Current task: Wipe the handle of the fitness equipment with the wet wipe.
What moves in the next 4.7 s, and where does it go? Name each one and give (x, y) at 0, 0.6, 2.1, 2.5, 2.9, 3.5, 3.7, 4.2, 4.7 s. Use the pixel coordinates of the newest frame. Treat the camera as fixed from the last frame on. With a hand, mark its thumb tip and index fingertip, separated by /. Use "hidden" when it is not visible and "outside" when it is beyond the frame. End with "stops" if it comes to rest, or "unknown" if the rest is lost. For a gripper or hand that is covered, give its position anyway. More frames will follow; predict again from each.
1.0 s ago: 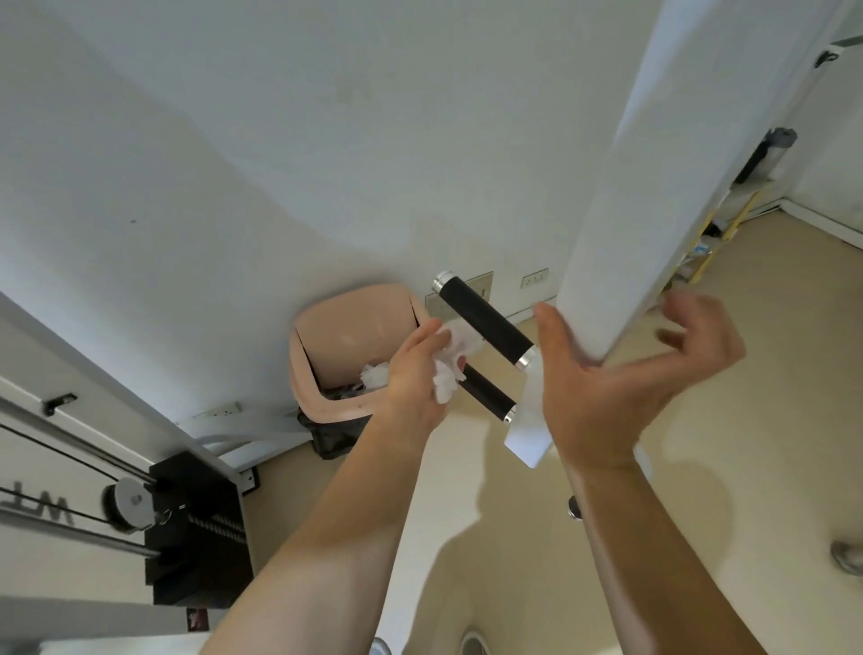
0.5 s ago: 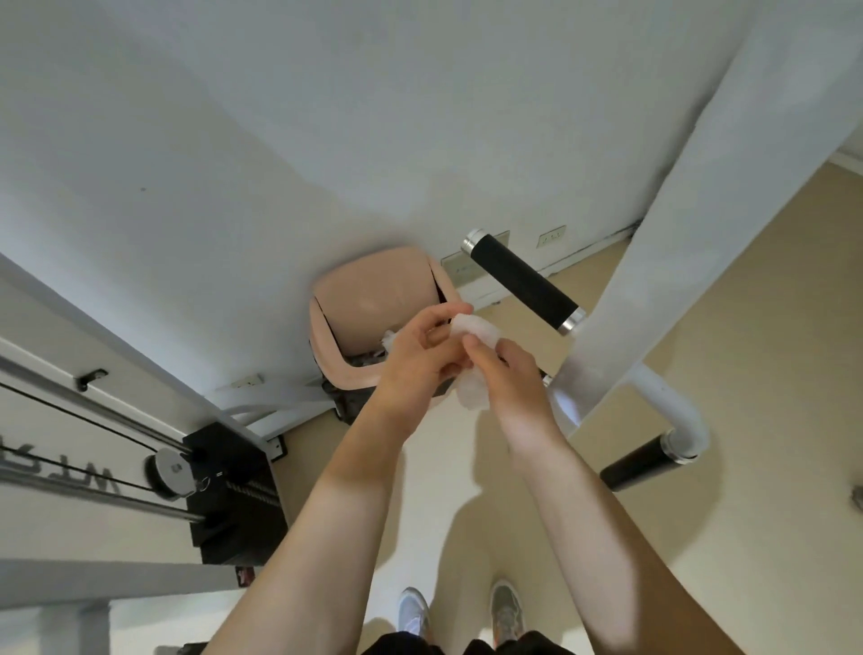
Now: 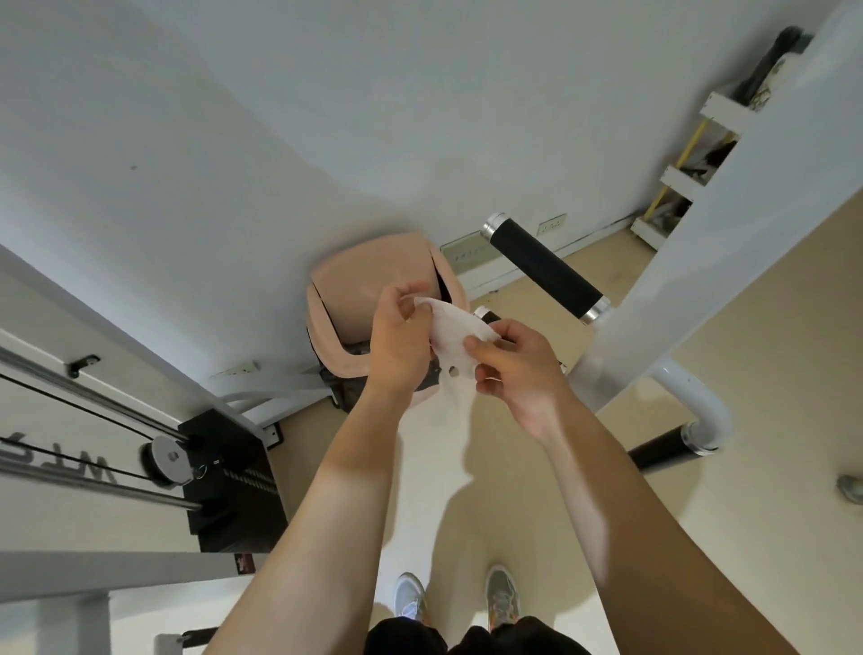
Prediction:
white wet wipe: (453, 338) (510, 322) (535, 336) (569, 351) (513, 316) (516, 313) (568, 345) (574, 352) (575, 355)
left hand: (418, 309)/(426, 284) (485, 343)/(469, 311) (543, 302)/(548, 318) (559, 297)/(565, 321) (483, 273)/(530, 286) (511, 267)/(528, 286) (578, 307)/(573, 319) (565, 307)/(571, 315) (582, 321)/(576, 333)
right hand: (467, 341)/(474, 341) (533, 297)/(532, 297) (624, 274)/(712, 259) (628, 272)/(715, 255) (627, 273)/(723, 255) (622, 276)/(717, 259) (626, 276)/(727, 257) (624, 278)/(718, 256) (623, 287)/(719, 263)

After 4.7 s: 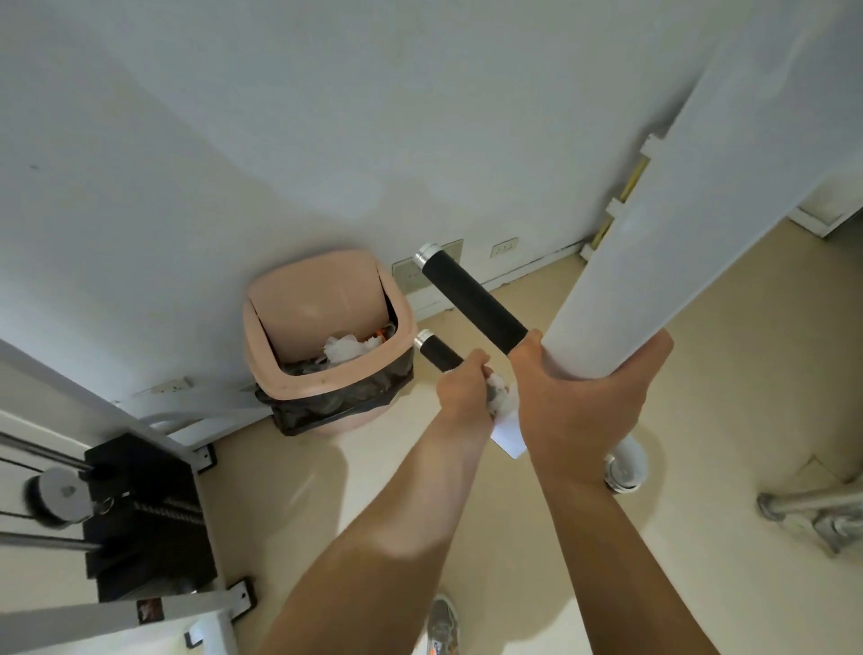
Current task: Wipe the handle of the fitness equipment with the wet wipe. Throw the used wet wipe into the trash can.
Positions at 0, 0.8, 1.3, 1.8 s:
white wet wipe: (496, 393) (435, 351) (435, 384) (265, 444)
left hand: (503, 358)/(498, 370) (424, 301)/(440, 327) (440, 369)/(429, 379) (256, 421)/(271, 419)
right hand: (523, 337)/(610, 318) (518, 328)/(601, 308) (502, 424)/(547, 395) (267, 420)/(255, 421)

